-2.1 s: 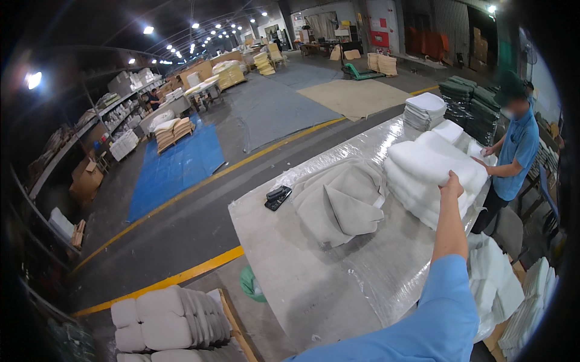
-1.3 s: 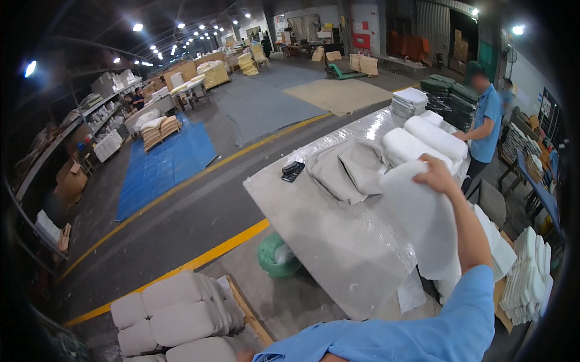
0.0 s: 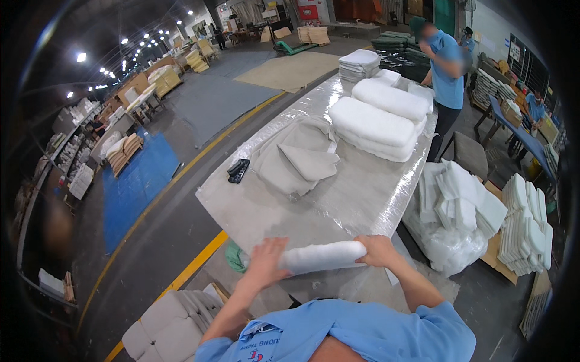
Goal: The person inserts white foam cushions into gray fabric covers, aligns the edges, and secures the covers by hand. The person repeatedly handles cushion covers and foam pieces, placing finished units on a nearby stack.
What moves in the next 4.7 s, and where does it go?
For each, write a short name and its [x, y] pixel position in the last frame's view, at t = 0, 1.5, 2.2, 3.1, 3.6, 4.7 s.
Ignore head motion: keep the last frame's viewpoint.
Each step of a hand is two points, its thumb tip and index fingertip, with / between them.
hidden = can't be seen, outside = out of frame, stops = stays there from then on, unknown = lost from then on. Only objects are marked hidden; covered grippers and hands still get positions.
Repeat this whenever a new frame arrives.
white foam cushion: [324, 256] [318, 268] [318, 286] stops
gray fabric cover: [306, 158] [316, 160] [356, 198] [352, 210] [340, 224] [339, 236]
left hand: [286, 268]/[284, 238] [299, 273]/[304, 262] [298, 294]/[305, 279] [328, 222]/[330, 206] [301, 232]/[298, 226] [278, 240]/[307, 229]
right hand: [356, 262]/[356, 245] [341, 118]/[339, 116] [366, 158]/[358, 148] [393, 238]/[396, 214] [382, 214]/[380, 206] [385, 225]/[383, 222]

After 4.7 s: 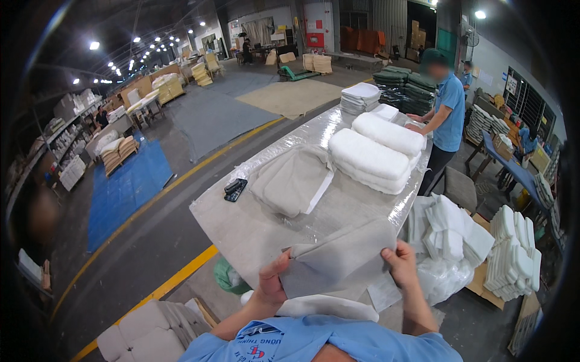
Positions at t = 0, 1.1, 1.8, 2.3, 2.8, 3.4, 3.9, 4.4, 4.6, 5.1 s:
gray fabric cover: [338, 260] [338, 287] [325, 292] [297, 288] [295, 292] [298, 300] [296, 284] [293, 288] [296, 290] [300, 290]
left hand: [283, 258]/[311, 249] [282, 281]/[284, 278] [274, 303]/[286, 297] [247, 295]/[258, 294] [255, 295]/[256, 294] [260, 300]/[264, 293] [259, 300]/[261, 290] [265, 298]/[269, 291] [265, 295]/[269, 288] [260, 300]/[265, 296]
right hand: [382, 251]/[380, 248] [293, 278]/[292, 287] [275, 284]/[278, 291] [246, 283]/[254, 286] [251, 279]/[250, 283] [372, 320]/[363, 297] [366, 294]/[365, 287] [372, 305]/[368, 300] stops

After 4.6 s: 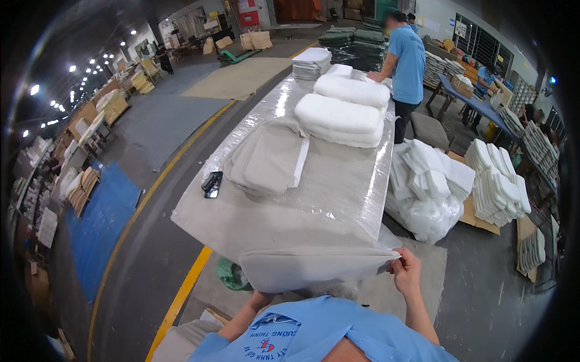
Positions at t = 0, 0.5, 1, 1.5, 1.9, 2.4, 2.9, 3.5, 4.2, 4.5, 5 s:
gray fabric cover: [313, 268] [315, 266] [311, 270] [334, 277] [333, 277] [334, 274] [341, 282] [351, 281] [343, 285] [338, 280] [339, 276]
left hand: [282, 283]/[282, 275] [278, 290]/[280, 283] [292, 223]/[294, 217] [368, 256]/[368, 261] [368, 259]/[367, 260] [387, 269]/[397, 265] [388, 271]/[394, 269] [391, 278]/[397, 278] [381, 296]/[383, 280] [364, 297]/[369, 279] [369, 286]/[373, 280]
right hand: [394, 259]/[390, 255] [390, 260]/[389, 256] [390, 272]/[390, 265] [394, 283]/[398, 275] [367, 286]/[357, 279] [369, 291]/[356, 279] [372, 295]/[367, 282] [377, 284]/[388, 280] [375, 291]/[379, 286] [371, 292]/[379, 285] [360, 292]/[363, 286]

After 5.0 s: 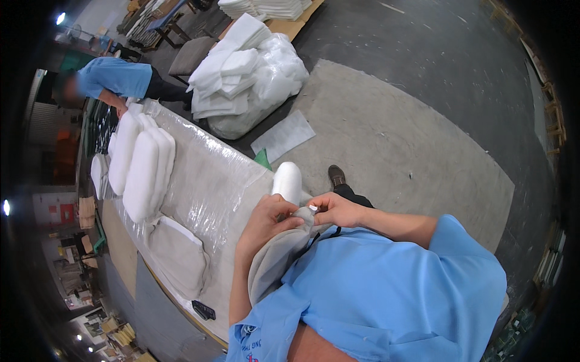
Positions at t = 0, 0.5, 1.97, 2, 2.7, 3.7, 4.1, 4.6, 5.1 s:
gray fabric cover: [279, 253] [275, 254] [269, 252] [269, 251] [265, 248] [271, 214] [280, 207] [298, 212] [304, 225]
left hand: [301, 222]/[297, 212] [293, 209]/[295, 215] [305, 204]/[299, 214] [305, 205]/[299, 212] [293, 198]/[287, 200] [290, 164]/[287, 171] [297, 162]/[297, 172] [302, 169]/[303, 178] [293, 182]/[295, 189]
right hand: [310, 223]/[305, 217] [307, 208]/[305, 209] [306, 210]/[313, 211] [306, 210]/[312, 211] [303, 206]/[311, 211] [296, 165]/[297, 171] [303, 161]/[304, 170] [308, 173]/[307, 183] [310, 178]/[307, 185]

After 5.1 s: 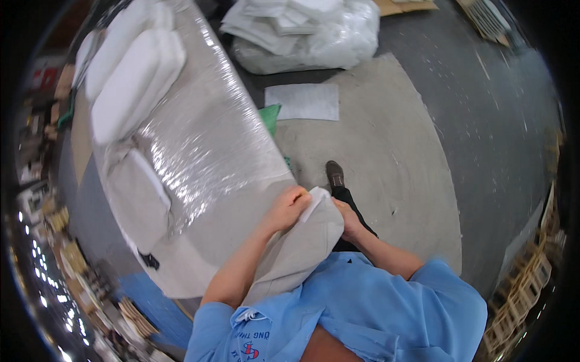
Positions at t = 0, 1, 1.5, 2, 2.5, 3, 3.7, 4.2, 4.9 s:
gray fabric cover: [297, 249] [290, 245] [256, 270] [215, 219] [270, 256] [281, 260] [301, 267] [302, 266] [301, 250]
left hand: [310, 199]/[305, 205] [255, 241]/[255, 242] [216, 266]/[220, 262] [197, 226]/[199, 215] [259, 228]/[266, 223] [272, 223]/[278, 222] [284, 237]/[283, 234] [282, 238]/[282, 235] [287, 217]/[282, 219]
right hand: [327, 200]/[318, 204] [351, 199]/[348, 171] [290, 257]/[259, 245] [256, 251]/[248, 213] [287, 302]/[279, 285] [300, 199]/[297, 195] [297, 220]/[303, 216] [295, 222]/[296, 221] [316, 193]/[311, 193]

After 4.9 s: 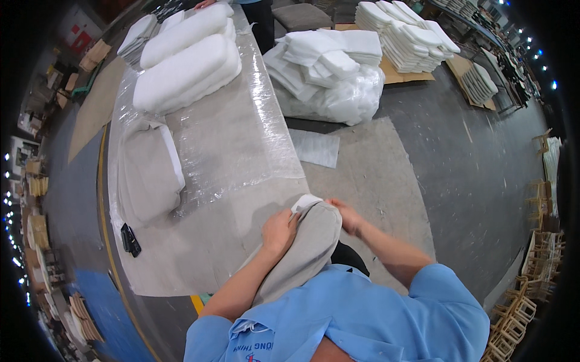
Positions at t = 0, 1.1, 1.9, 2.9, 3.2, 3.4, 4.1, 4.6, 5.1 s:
gray fabric cover: [301, 252] [288, 245] [304, 243] [314, 240] [313, 241] [316, 242] [309, 240] [317, 242] [321, 243]
left hand: [297, 214]/[289, 218] [290, 204]/[293, 207] [309, 196]/[308, 195] [303, 202]/[296, 210] [301, 206]/[295, 212] [307, 206]/[299, 212] [301, 207]/[301, 205] [318, 206]/[314, 205] [324, 196]/[316, 197]
right hand: [321, 201]/[316, 203] [314, 205]/[304, 203] [347, 192]/[324, 195] [330, 200]/[311, 208] [327, 202]/[311, 208] [327, 204]/[313, 210] [330, 197]/[329, 195] [334, 200]/[332, 203] [328, 200]/[330, 205]

